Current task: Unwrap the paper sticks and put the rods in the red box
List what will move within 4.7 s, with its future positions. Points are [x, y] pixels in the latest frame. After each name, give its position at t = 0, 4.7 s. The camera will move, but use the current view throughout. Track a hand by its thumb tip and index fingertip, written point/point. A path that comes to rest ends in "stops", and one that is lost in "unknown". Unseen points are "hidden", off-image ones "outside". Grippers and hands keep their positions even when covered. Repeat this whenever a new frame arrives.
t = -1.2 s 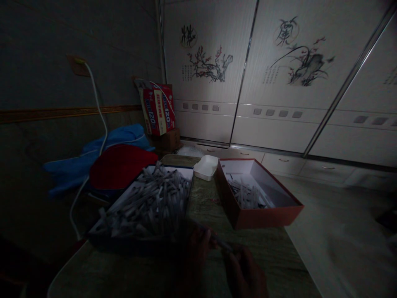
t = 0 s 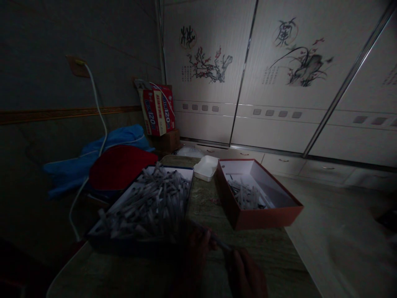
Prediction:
paper-wrapped stick: [215, 239] [232, 223]
left hand: [212, 231]/[210, 232] [222, 239]/[224, 236]
right hand: [234, 258]/[229, 254] [235, 235]/[230, 231]

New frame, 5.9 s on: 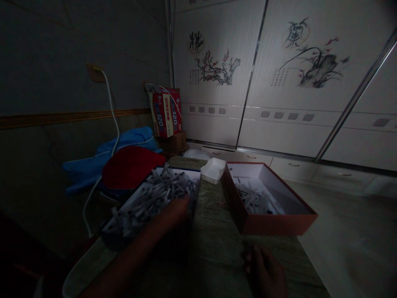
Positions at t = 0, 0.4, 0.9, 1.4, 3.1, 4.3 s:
paper-wrapped stick: hidden [192, 200] [230, 232] [222, 237] stops
left hand: [189, 213]/[193, 205] [187, 179]/[181, 175] [230, 229]/[225, 220] [227, 238]/[228, 241] stops

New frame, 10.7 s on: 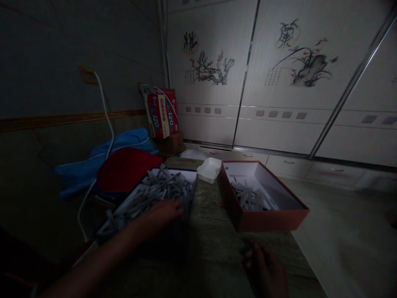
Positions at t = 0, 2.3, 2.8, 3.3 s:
right hand: [253, 244]/[248, 245] [239, 263]/[236, 263] [241, 275]/[238, 263] [240, 262]/[237, 260]

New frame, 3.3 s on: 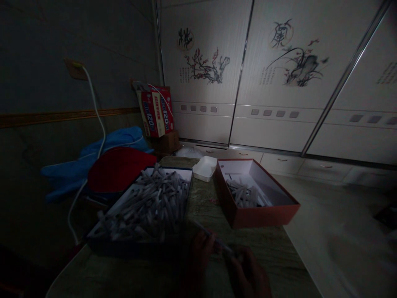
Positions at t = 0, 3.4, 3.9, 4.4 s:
right hand: [235, 258]/[231, 257] [233, 266]/[230, 259] [235, 259]/[230, 260] [235, 256]/[232, 256]

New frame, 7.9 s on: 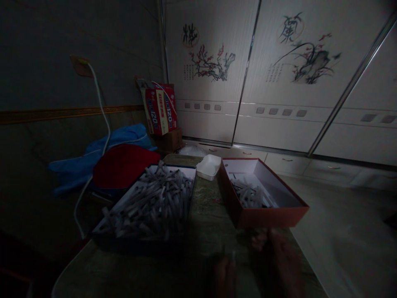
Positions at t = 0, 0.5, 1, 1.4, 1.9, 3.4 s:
paper-wrapped stick: [233, 262] [233, 227] hidden hidden hidden hidden
paper-wrapped stick: hidden hidden hidden hidden [186, 215] [218, 241]
left hand: [235, 257]/[237, 260] [218, 240]/[222, 238] [199, 252]/[202, 245] [157, 230]/[175, 231] [183, 208]/[188, 210] unknown

